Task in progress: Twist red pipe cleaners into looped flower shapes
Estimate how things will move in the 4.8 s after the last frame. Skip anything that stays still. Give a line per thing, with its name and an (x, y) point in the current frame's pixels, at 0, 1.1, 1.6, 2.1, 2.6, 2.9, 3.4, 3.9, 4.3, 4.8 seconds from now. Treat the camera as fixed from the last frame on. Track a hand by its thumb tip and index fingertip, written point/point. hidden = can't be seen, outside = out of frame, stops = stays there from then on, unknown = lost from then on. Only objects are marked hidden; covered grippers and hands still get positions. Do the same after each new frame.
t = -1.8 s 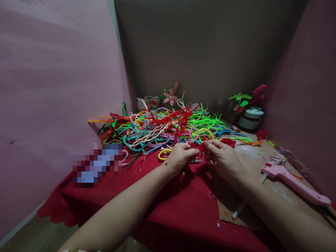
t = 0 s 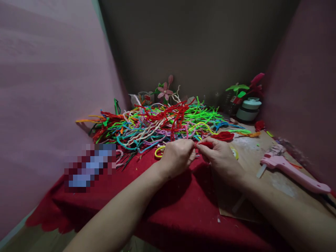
looped red pipe cleaner petal: (204, 145) (205, 144) (205, 143) (205, 143) (193, 132) (214, 130) hidden hidden hidden hidden
long red pipe cleaner: hidden hidden hidden hidden hidden hidden hidden hidden (174, 119) (170, 111)
left hand: (195, 149)/(194, 153) (196, 151)/(193, 158) (196, 151)/(195, 157) (193, 153)/(192, 157) (192, 141)/(189, 147) (211, 132)/(208, 137) (213, 126)/(207, 130) (174, 125)/(173, 128) (172, 126)/(170, 129) (168, 113)/(165, 117)
right hand: (198, 146)/(198, 150) (196, 146)/(196, 149) (198, 146)/(201, 151) (198, 147)/(201, 152) (200, 139)/(198, 151) (187, 174)/(195, 184) (187, 172)/(193, 180) (187, 173)/(195, 184) (187, 171)/(197, 182) (187, 170)/(198, 181)

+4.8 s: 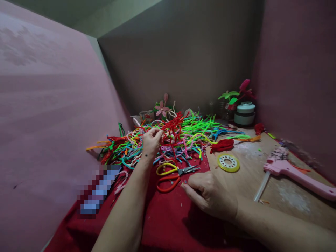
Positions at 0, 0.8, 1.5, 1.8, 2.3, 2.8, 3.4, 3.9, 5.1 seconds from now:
long red pipe cleaner: (166, 129) (197, 158) (190, 162) (192, 159) (186, 162) (214, 132) (214, 131) (218, 129) (228, 177)
left hand: (164, 131)/(163, 135) (199, 164)/(196, 169) (190, 146)/(190, 150) (195, 145)/(195, 148) (156, 129)/(155, 128) (200, 160)/(201, 158) (194, 152)/(193, 156) (184, 140)/(180, 148) (186, 151)/(181, 163)
right hand: (185, 187)/(197, 198) (197, 153)/(195, 155) (190, 163)/(190, 167) (189, 165)/(188, 170) (188, 167)/(187, 172) (211, 136)/(213, 134) (213, 135)/(213, 134) (215, 133)/(213, 132) (212, 173)/(206, 166)

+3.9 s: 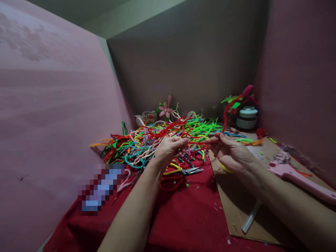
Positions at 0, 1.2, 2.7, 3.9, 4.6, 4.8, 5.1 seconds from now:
long red pipe cleaner: (223, 130) (234, 175) (224, 187) (222, 189) (205, 181) (202, 182) (201, 182)
scissors with red and yellow handles: (180, 173) (180, 173) (181, 166) (185, 168) (189, 171) (191, 172) (193, 173)
left hand: (189, 140)/(185, 148) (192, 149)/(187, 162) (175, 173)/(180, 163) (173, 174)/(180, 163) (181, 180)/(186, 167) (183, 181)/(188, 168) (187, 182)/(190, 171)
right hand: (219, 135)/(218, 133) (219, 171)/(213, 165) (209, 156)/(212, 158) (205, 164)/(203, 161) (207, 158)/(210, 157) (206, 158)/(210, 158) (205, 159)/(209, 160)

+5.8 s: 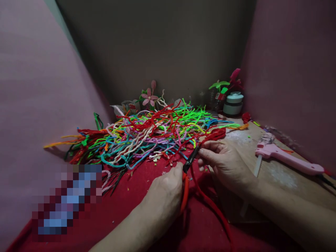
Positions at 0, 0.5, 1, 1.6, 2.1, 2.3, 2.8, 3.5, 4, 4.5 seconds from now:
long red pipe cleaner: (194, 178) (194, 180) (195, 184) (196, 183) (189, 150) (187, 147) (188, 147) (198, 139) stops
scissors with red and yellow handles: (186, 167) (187, 168) (185, 167) (184, 162) (172, 143) (174, 140) (182, 141) (178, 135) (176, 141) (179, 145)
left hand: (177, 183)/(185, 170) (179, 189)/(184, 178) (184, 185)/(184, 177) (186, 174)/(183, 173) (191, 152)/(184, 146) (193, 153)/(184, 139) (195, 161)/(187, 151) (174, 148)/(178, 135) (171, 152)/(175, 141) (170, 155)/(177, 140)
right hand: (199, 151)/(200, 151) (197, 152)/(198, 153) (192, 151)/(194, 153) (189, 149)/(193, 152) (192, 146)/(195, 146) (194, 145)/(196, 145) (190, 144)/(191, 149) (195, 142)/(197, 142) (194, 142)/(193, 144) (194, 141)/(196, 141)

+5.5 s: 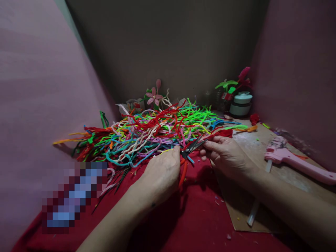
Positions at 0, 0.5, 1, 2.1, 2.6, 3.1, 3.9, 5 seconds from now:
scissors with red and yellow handles: (185, 154) (187, 156) (187, 156) (187, 155) (184, 151) (176, 154) (181, 148) (186, 155)
left hand: (175, 165)/(179, 148) (179, 169)/(183, 155) (176, 170)/(182, 159) (179, 168)/(183, 157) (173, 165)/(177, 161) (171, 159)/(170, 156) (177, 158)/(182, 152) (179, 163)/(185, 159)
right hand: (202, 143)/(203, 143) (200, 146)/(202, 147) (201, 146)/(202, 147) (201, 147)/(202, 148) (200, 147)/(203, 147) (208, 148)/(207, 149) (204, 145)/(205, 142) (203, 150)/(200, 151)

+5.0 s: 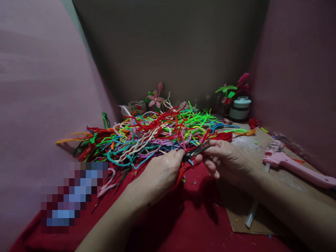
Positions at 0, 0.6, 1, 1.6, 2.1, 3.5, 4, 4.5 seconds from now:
long red pipe cleaner: (205, 141) (203, 144) (201, 147) (200, 146) (200, 144) (207, 140) stops
scissors with red and yellow handles: (186, 156) (185, 157) (178, 146) (183, 148) (179, 144) (187, 156) stops
left hand: (179, 165)/(185, 160) (177, 165)/(180, 164) (194, 158)/(187, 144) (190, 161)/(186, 147) (175, 156)/(179, 142) (179, 167)/(180, 151) (175, 167)/(181, 153) (177, 166)/(180, 157)
right hand: (203, 151)/(200, 152) (201, 151)/(202, 154) (202, 149)/(203, 146) (205, 143)/(205, 141) (206, 143)/(206, 141) (204, 144)/(203, 142) stops

